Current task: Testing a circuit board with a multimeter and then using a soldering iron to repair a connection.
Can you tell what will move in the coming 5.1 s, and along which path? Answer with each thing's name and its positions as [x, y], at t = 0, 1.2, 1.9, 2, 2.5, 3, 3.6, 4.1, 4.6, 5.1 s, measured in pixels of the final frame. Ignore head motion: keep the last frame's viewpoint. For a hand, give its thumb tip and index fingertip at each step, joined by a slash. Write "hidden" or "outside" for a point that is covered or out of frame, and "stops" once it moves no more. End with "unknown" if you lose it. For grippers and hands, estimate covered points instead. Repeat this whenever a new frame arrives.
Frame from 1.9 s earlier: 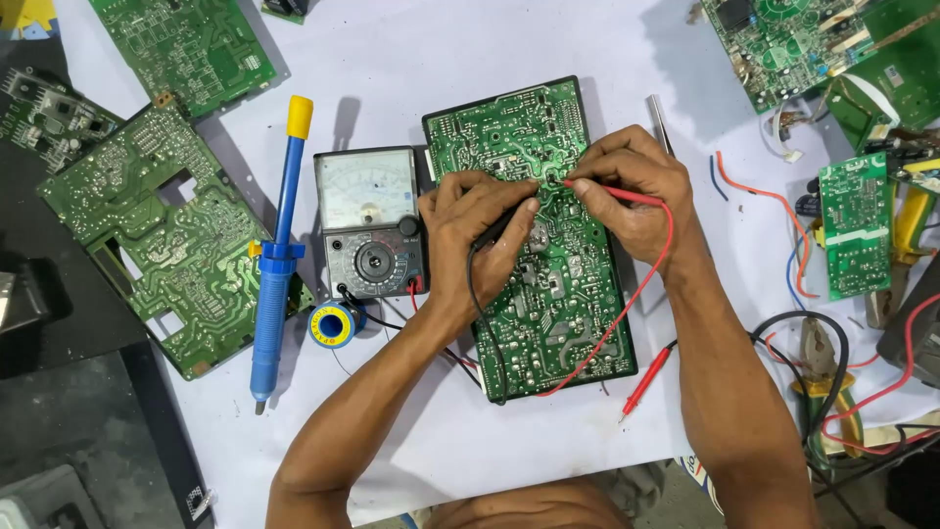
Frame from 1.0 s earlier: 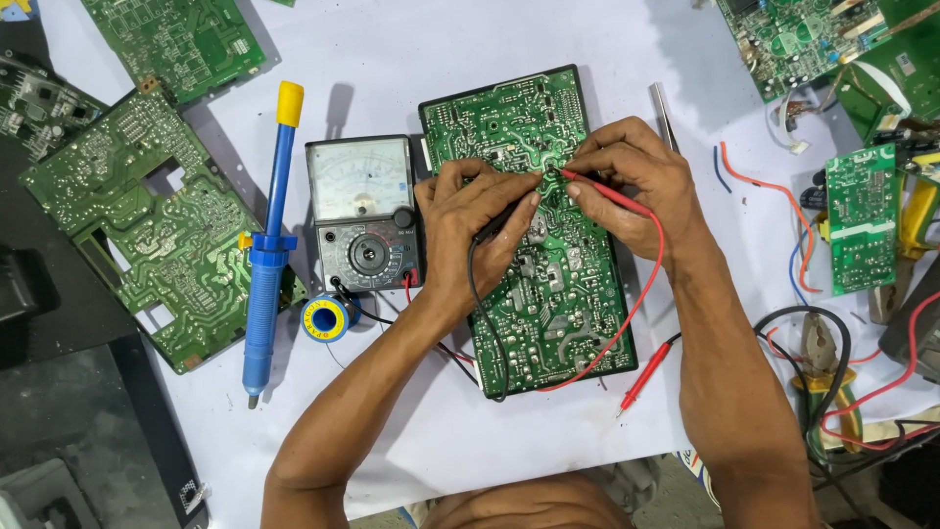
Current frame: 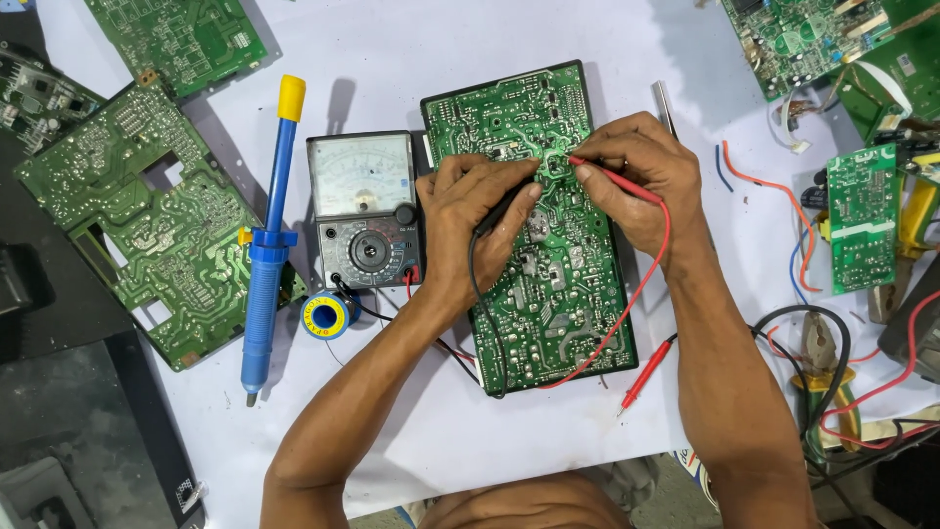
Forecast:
left hand: [538, 189]/[539, 161] [556, 196]/[563, 175] [538, 189]/[545, 170] [539, 187]/[545, 164] [553, 189]/[557, 166] [549, 189]/[556, 162] [551, 183]/[560, 158] [540, 179]/[551, 152] [549, 175]/[557, 154] [539, 180]/[549, 159]

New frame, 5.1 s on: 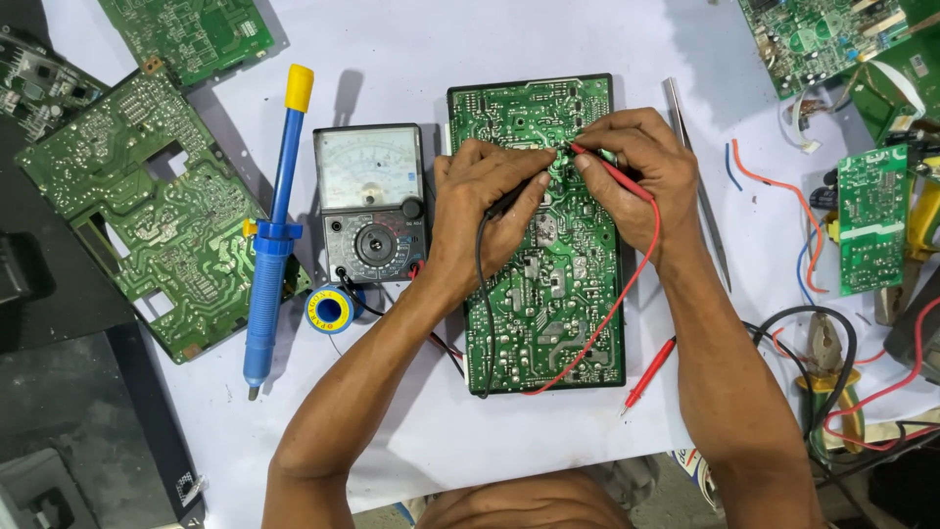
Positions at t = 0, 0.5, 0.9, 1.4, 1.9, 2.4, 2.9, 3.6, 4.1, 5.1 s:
black multimeter probe: [511, 195] [509, 194] [509, 192] [504, 192] [499, 200] [500, 200] [493, 197] [490, 201] [496, 206] [496, 209]
left hand: [547, 176]/[558, 156] [545, 173]/[553, 151] [543, 172]/[552, 149] [538, 173]/[546, 153] [529, 180]/[540, 171] [530, 178]/[541, 168] [522, 180]/[536, 171] [521, 179]/[536, 179] [531, 184]/[541, 181] [527, 193]/[541, 193]
right hand: [576, 155]/[577, 139] [576, 155]/[573, 140] [571, 161]/[573, 142] [569, 159]/[571, 140] [559, 169]/[565, 159] [557, 169]/[559, 161] [560, 170]/[561, 162] [564, 165]/[566, 162] [561, 172]/[561, 167] [562, 185]/[565, 171]

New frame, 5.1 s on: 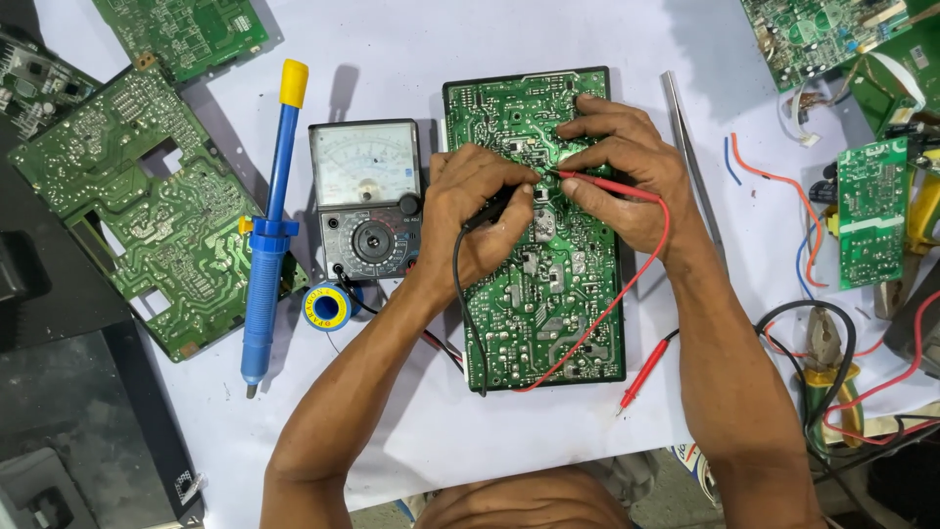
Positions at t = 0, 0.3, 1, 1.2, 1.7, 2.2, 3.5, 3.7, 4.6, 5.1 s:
left hand: [525, 189]/[539, 189] [527, 191]/[541, 188] [526, 190]/[541, 189] [524, 193]/[540, 194] [531, 193]/[544, 193] [535, 199]/[549, 199] [522, 194]/[537, 196] [524, 195]/[536, 196] [517, 194]/[532, 193] [513, 202]/[525, 203]
right hand: [560, 181]/[563, 167] [563, 184]/[565, 170] [561, 184]/[563, 170] [571, 186]/[566, 175] [574, 184]/[567, 176] [578, 192]/[570, 188] [568, 187]/[560, 178] [568, 187]/[562, 177] [563, 183]/[556, 171] [566, 196]/[558, 189]

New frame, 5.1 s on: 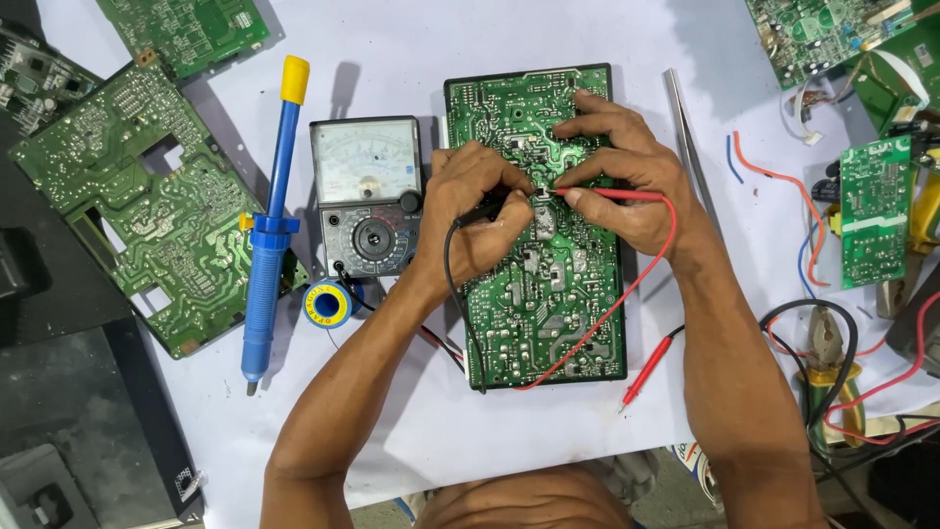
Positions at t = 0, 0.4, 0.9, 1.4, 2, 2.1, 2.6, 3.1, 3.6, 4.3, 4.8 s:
red multimeter probe with red lead: [609, 193] [608, 192] [602, 197] [592, 197] stops
black multimeter probe: [489, 207] [489, 207] [483, 239] [488, 255] stops
left hand: [514, 199]/[525, 200] [511, 200]/[524, 198] [515, 218]/[518, 203] [524, 226]/[528, 216] stops
right hand: [567, 193]/[559, 186] [564, 191]/[558, 186] [553, 196]/[563, 185] [548, 197]/[550, 189] [542, 200]/[547, 189] [545, 202]/[548, 193] [547, 198]/[551, 190] stops

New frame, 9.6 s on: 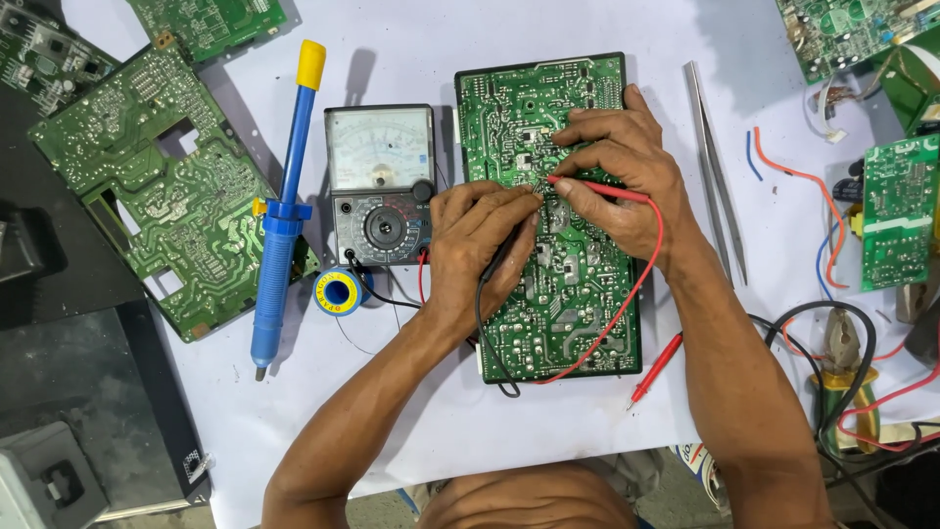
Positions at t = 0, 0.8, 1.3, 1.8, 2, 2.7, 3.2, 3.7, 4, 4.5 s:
red multimeter probe with red lead: [599, 188] [557, 255] [478, 270] [477, 265] [477, 266] [483, 265] stops
black multimeter probe: [502, 251] [492, 259] [473, 288] [472, 282] stops
orange soldering iron: hidden hidden hidden hidden [757, 179] [705, 192] [706, 192] [707, 161] [718, 169] [706, 170]
left hand: [538, 215]/[540, 198] [523, 223]/[528, 195] [515, 226]/[529, 201] [509, 224]/[523, 206] [509, 223]/[523, 205] [515, 224]/[525, 204] stops
right hand: [556, 184]/[559, 174] [558, 245]/[555, 206] unknown

